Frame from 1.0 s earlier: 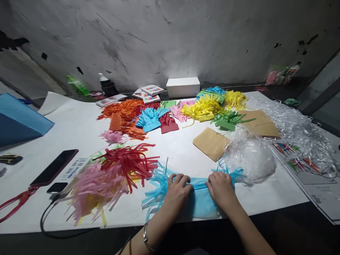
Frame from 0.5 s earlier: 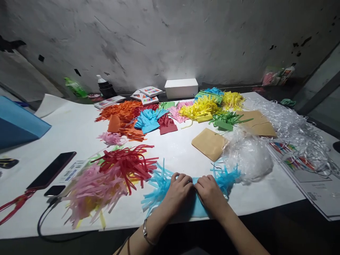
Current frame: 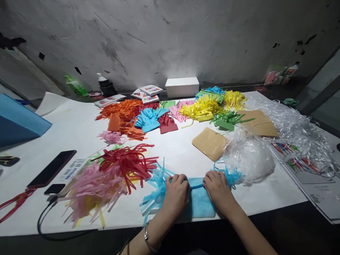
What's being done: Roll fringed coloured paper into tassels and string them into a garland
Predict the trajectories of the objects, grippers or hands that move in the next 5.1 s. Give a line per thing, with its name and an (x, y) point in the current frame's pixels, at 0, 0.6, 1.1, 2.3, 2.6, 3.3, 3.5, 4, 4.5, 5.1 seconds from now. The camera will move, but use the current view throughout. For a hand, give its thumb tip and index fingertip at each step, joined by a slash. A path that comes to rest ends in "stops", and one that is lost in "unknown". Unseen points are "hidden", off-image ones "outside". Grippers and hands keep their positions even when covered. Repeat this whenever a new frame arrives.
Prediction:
light blue fringed tissue paper sheet: (196, 186) (197, 184) (255, 173) (254, 213) (253, 216) (253, 221) (253, 222) (228, 212) (208, 217) (210, 219)
left hand: (188, 185)/(189, 187) (194, 183)/(193, 187) (190, 190)/(193, 177) (257, 212)/(245, 213) (247, 187)/(244, 193) (236, 168)/(239, 171) (243, 160)/(242, 161) (229, 191)/(223, 187) (209, 195)/(206, 191) (210, 199)/(206, 195)
right hand: (204, 182)/(203, 183) (202, 184)/(200, 185) (268, 175)/(260, 171) unknown

